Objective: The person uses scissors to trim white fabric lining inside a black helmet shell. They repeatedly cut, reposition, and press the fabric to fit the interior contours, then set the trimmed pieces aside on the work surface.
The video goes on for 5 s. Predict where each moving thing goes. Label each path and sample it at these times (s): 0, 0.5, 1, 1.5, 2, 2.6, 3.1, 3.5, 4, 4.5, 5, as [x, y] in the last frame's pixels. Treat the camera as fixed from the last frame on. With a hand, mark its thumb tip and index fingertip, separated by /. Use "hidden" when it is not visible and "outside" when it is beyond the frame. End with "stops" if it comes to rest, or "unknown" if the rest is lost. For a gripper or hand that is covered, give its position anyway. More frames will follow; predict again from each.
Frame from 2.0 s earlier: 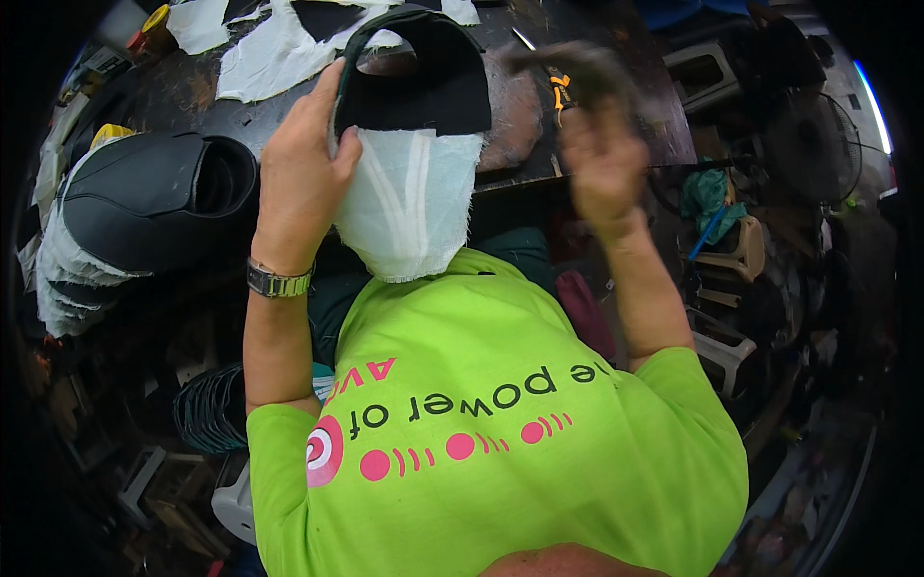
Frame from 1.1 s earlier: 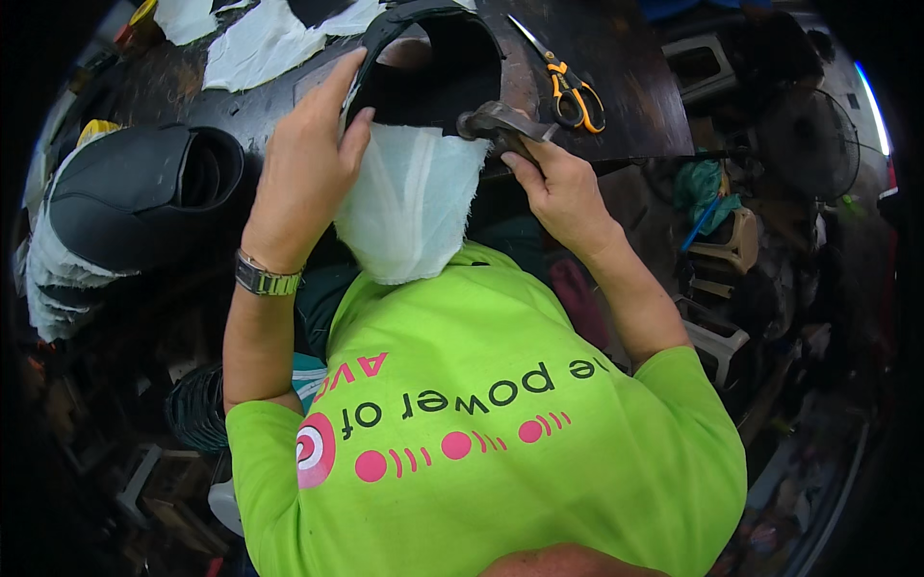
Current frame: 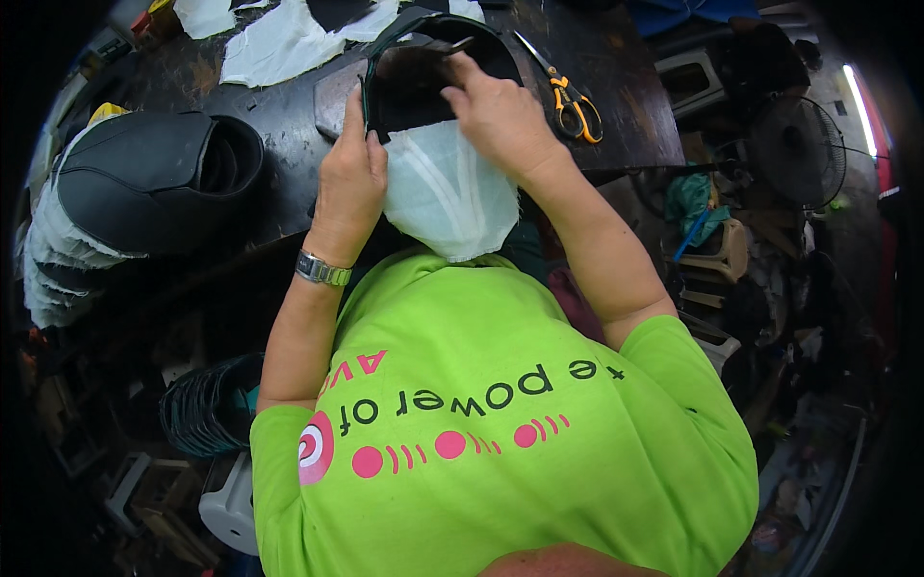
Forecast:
black shoe upper with white lining: [445, 130] [447, 135] [431, 19] [491, 126] [491, 121] [183, 173] [156, 171] [160, 164] stops
hammer with wooden handle: [433, 72] [458, 73] [636, 109] [617, 116] [628, 130] stops
black shoe upper with teal lining: hidden hidden hidden hidden hidden hidden hidden outside outside [621, 27] [447, 125]
left hand: [375, 138]/[355, 84] [372, 142]/[356, 100] [333, 86]/[352, 30] [388, 194]/[410, 167] [397, 180]/[403, 146] [125, 178]/[105, 157] unknown
right hand: [447, 93]/[452, 62] [469, 102]/[477, 76] [625, 115]/[637, 97] [611, 124]/[622, 107] [520, 221]/[532, 196] [332, 193]/[305, 184] [261, 205]/[200, 147] outside [633, 65]/[642, 46] [675, 51]/[679, 42] [498, 18]/outside

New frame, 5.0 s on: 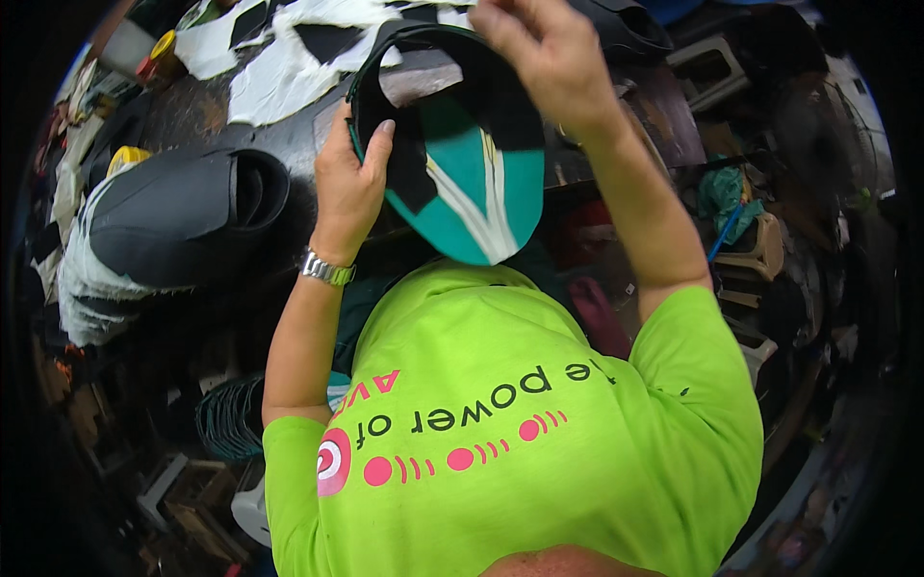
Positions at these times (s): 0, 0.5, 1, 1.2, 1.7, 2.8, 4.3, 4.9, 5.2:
orange and black scissors: [565, 97] [565, 97] [560, 91] [561, 94] [568, 62] [612, 50] [566, 185] [561, 187] [562, 199]
black shoe upper with teal lining: [450, 144] [436, 148] [423, 142] [450, 152] [411, 194] [417, 190] [419, 209] [421, 207] [421, 170]
left hand: [394, 128]/[369, 93] [376, 203]/[394, 175] [460, 228]/[465, 198] [446, 181]/[489, 146] [441, 193]/[447, 142] [436, 181]/[455, 147] [465, 164]/[460, 155] [477, 158]/[468, 145] [486, 285]/[491, 246]
right hand: [466, 37]/[465, 0] [449, 196]/[440, 156] [571, 112]/[568, 85] [575, 110]/[566, 78] [576, 74]/[570, 51] [623, 73]/[598, 47] [600, 228]/[569, 171] [605, 204]/[568, 171] [592, 228]/[566, 195]

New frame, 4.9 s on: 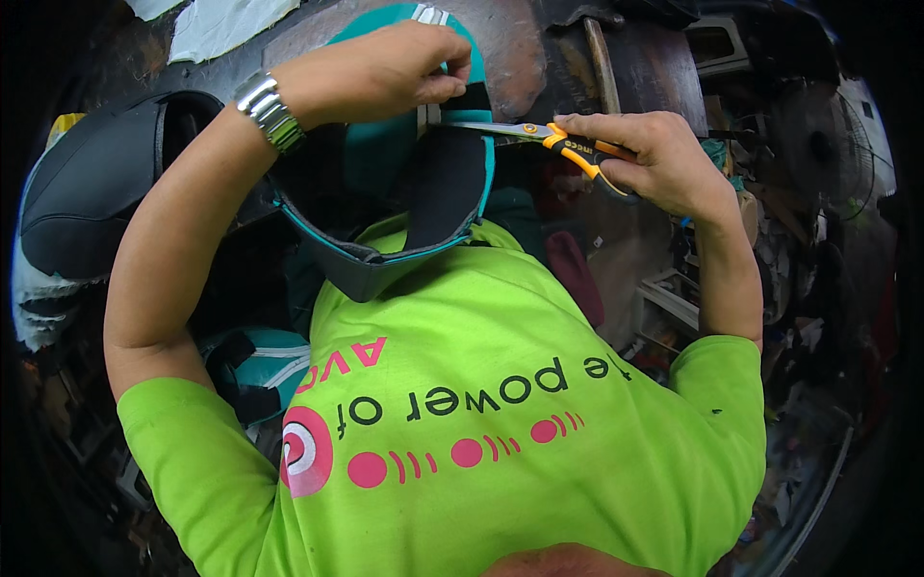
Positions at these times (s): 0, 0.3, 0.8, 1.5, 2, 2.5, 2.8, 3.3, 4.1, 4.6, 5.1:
orange and black scissors: [556, 138] [555, 151] [605, 112] [480, 78] [472, 100] [546, 193] [525, 176] [522, 191] [523, 149] [488, 46] [474, 2]
black shoe upper with teal lining: [390, 151] [394, 106] [423, 99] [357, 99] [357, 109] [355, 105] [356, 111] [362, 111] [342, 126] [373, 123] [387, 123]
left hand: [465, 96]/[453, 79] [466, 250]/[476, 204] [313, 113]/[339, 113] [397, 151]/[412, 126] [381, 105]/[377, 91] [400, 150]/[405, 127] [407, 172]/[413, 150] [414, 168]/[416, 148] [295, 132]/[292, 111] [394, 40]/[442, 19] [368, 13]/[400, 8]
right hand: [606, 165]/[567, 122] [588, 189]/[561, 147] [581, 164]/[586, 94] [443, 139]/[466, 58] [449, 161]/[465, 79] [592, 215]/[537, 211] [557, 198]/[523, 196] [547, 233]/[509, 194] [516, 198]/[506, 125] [462, 101]/[480, 33] [458, 52]/outside

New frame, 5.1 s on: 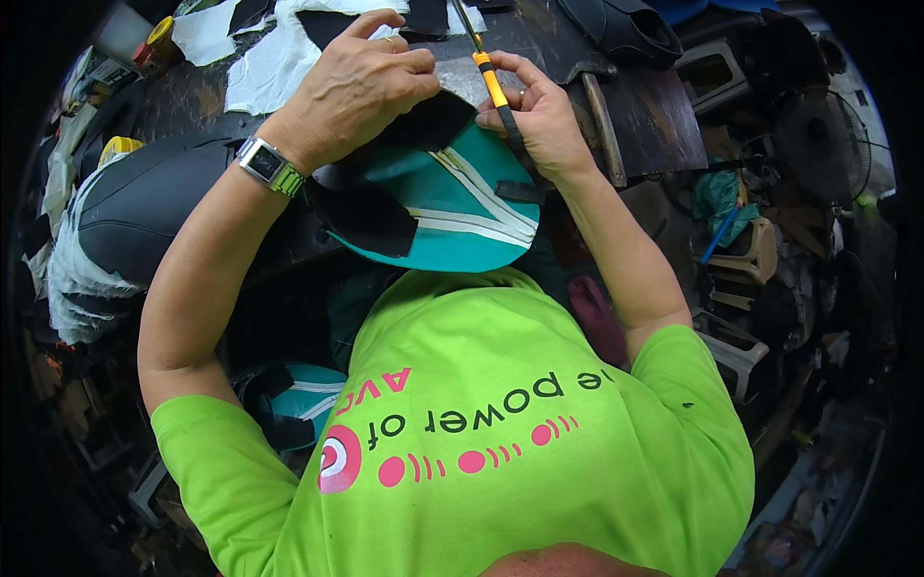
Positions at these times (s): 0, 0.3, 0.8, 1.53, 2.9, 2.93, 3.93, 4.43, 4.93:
orange and black scissors: [487, 72] [477, 65] [474, 53] [473, 54] [536, 152] [537, 153] [489, 215] [488, 213] [498, 209]
black shoe upper with teal lining: [422, 180] [425, 175] [431, 169] [436, 165] [435, 164] [436, 165] [429, 139] stops
left hand: [401, 85]/[427, 80] [407, 75]/[416, 69] [421, 105]/[427, 93] [431, 111]/[432, 103] [442, 93]/[450, 85] [442, 92]/[451, 85] [378, 205]/[388, 180] [376, 161]/[371, 146] [390, 189]/[400, 166]
right hand: [477, 118]/[482, 62] [471, 111]/[472, 58] [462, 94]/[467, 47] [466, 93]/[470, 46] [551, 186]/[539, 139] [550, 185]/[537, 139] [492, 241]/[480, 225] [494, 232]/[484, 228] [515, 222]/[487, 219]

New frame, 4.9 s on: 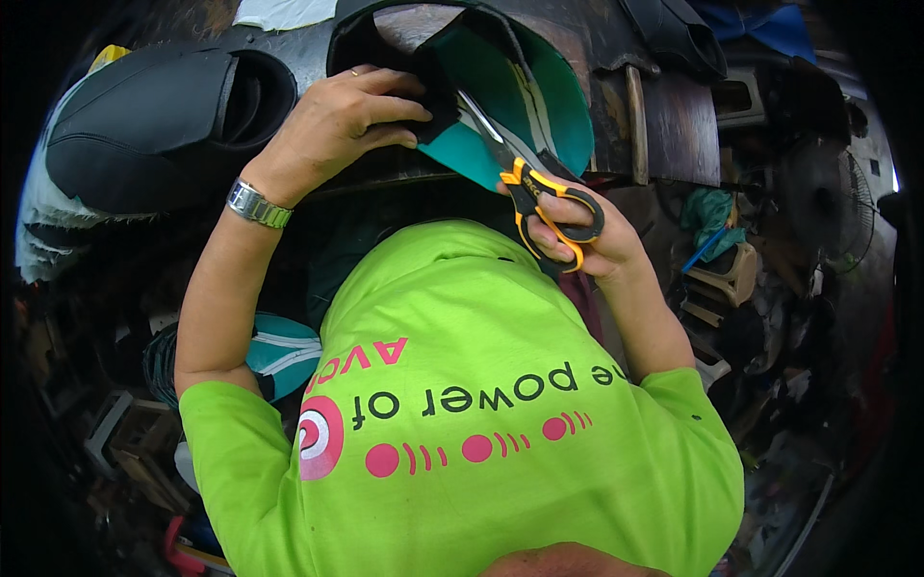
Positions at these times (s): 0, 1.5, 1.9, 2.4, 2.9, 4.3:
orange and black scissors: [523, 179] [527, 199] [526, 197] [649, 151] [680, 138] [680, 138]
white fabric piece with black patch: hidden hidden hidden hidden outside [529, 28]
left hand: [405, 134]/[422, 112] [402, 127]/[419, 110] [401, 129]/[419, 110] [411, 134]/[425, 119] [402, 18]/[395, 4] outside
right hand: [541, 197]/[506, 187] [542, 223]/[511, 206] [546, 220]/[510, 205] [627, 192]/[635, 141] [656, 96]/[671, 70] outside

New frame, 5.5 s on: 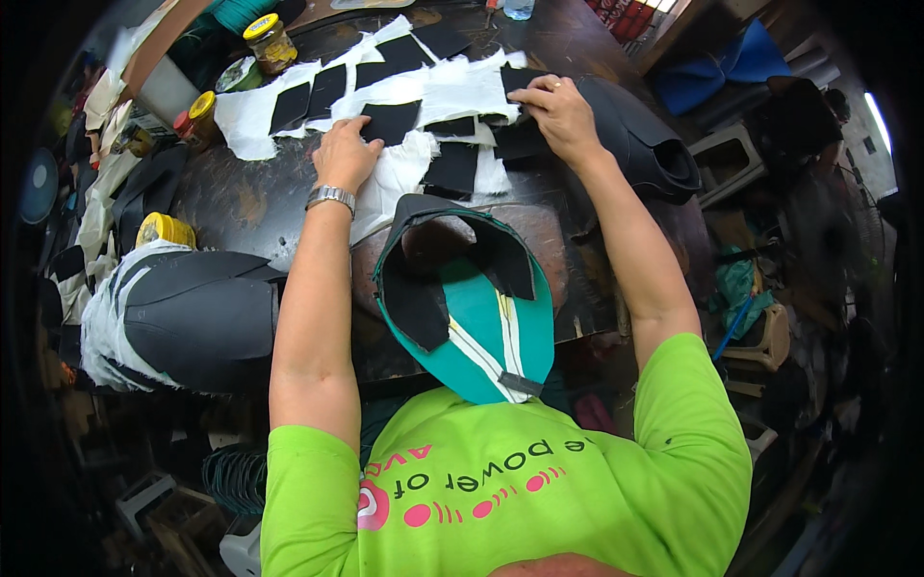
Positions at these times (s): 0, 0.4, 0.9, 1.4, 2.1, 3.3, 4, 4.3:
white fabric piece with black patch: [474, 89] [505, 131] [541, 115] [518, 143] [494, 121] [487, 145] [487, 145] hidden
white fabric piece with black patch: [387, 52] [387, 52] [387, 52] [387, 52] [387, 52] [352, 65] [394, 31] [447, 125]
left hand: [377, 144]/[365, 118] [385, 157]/[381, 127] [388, 156]/[391, 130] [403, 50]/[423, 62] [398, 158]/[382, 126] [428, 188]/[404, 158] [431, 183]/[401, 155] [379, 154]/[365, 135]
right hand: [527, 105]/[512, 95] [572, 159]/[562, 150] [601, 116]/[600, 98] [593, 138]/[589, 121] [566, 149]/[551, 136] [373, 43]/[377, 39] [437, 12]/[433, 10] [501, 112]/[498, 94]

